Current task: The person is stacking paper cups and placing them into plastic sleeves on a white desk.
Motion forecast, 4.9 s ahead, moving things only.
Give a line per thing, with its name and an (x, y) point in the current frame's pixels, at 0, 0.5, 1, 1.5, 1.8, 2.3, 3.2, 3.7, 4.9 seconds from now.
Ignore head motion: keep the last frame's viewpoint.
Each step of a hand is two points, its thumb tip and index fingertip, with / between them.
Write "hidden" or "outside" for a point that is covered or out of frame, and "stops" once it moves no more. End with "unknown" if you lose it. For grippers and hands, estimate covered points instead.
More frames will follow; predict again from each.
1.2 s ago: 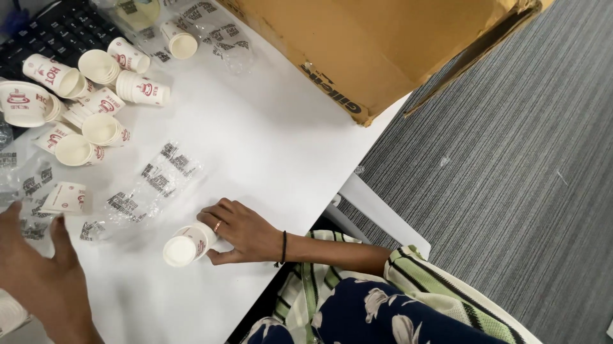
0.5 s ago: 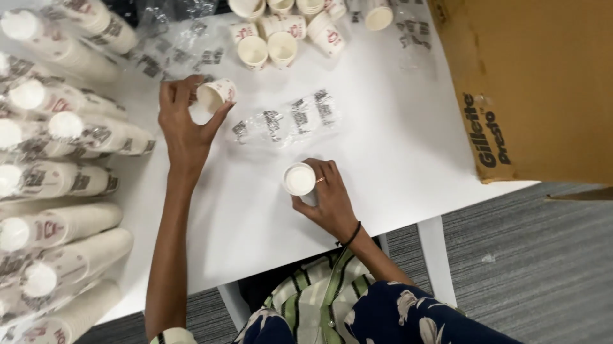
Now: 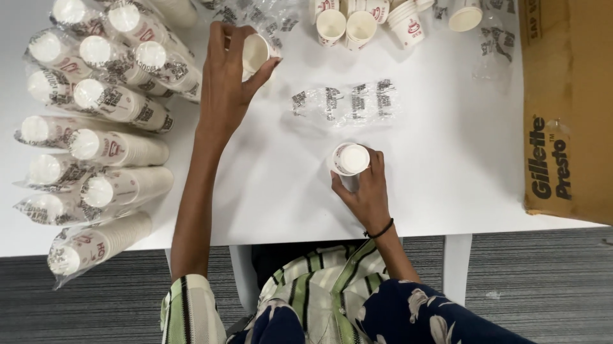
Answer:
white paper cup with red print: (257, 54) (249, 55) (248, 108) (247, 157) (289, 179) (320, 179) (347, 153) (347, 153) hidden
white paper cup with red print: hidden (254, 89) (250, 118) (255, 139) (324, 162) (348, 159) hidden hidden hidden
clear plastic sleeve with black print: (345, 102) (345, 102) (345, 102) (345, 102) (345, 102) (345, 102) (345, 102) (356, 90) (291, 126)
left hand: (276, 59)/(253, 33) (259, 70)/(242, 35) (262, 132)/(254, 99) (262, 158)/(252, 127) (335, 183)/(315, 135) (355, 182)/(344, 137) (303, 128)/(296, 103) (317, 105)/(313, 86) (351, 122)/(374, 101)
right hand: (333, 175)/(347, 156) (334, 174)/(350, 155) (334, 173)/(349, 155) (332, 173)/(347, 157) (331, 177)/(347, 152) (331, 182)/(343, 160) (330, 175)/(345, 153) (330, 173)/(344, 152) (460, 114)/(443, 103)

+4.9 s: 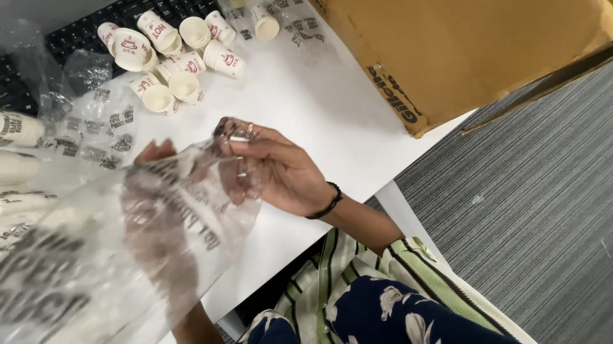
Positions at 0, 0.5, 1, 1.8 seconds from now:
clear plastic sleeve with black print: (120, 244) (64, 319) (186, 227) (220, 234)
left hand: (142, 226)/(165, 179) (161, 209)/(174, 185) (168, 239)/(148, 226) (202, 224)/(184, 208)
right hand: (245, 140)/(224, 140) (197, 213)/(175, 164) (231, 189)/(207, 177) (224, 190)/(216, 186)

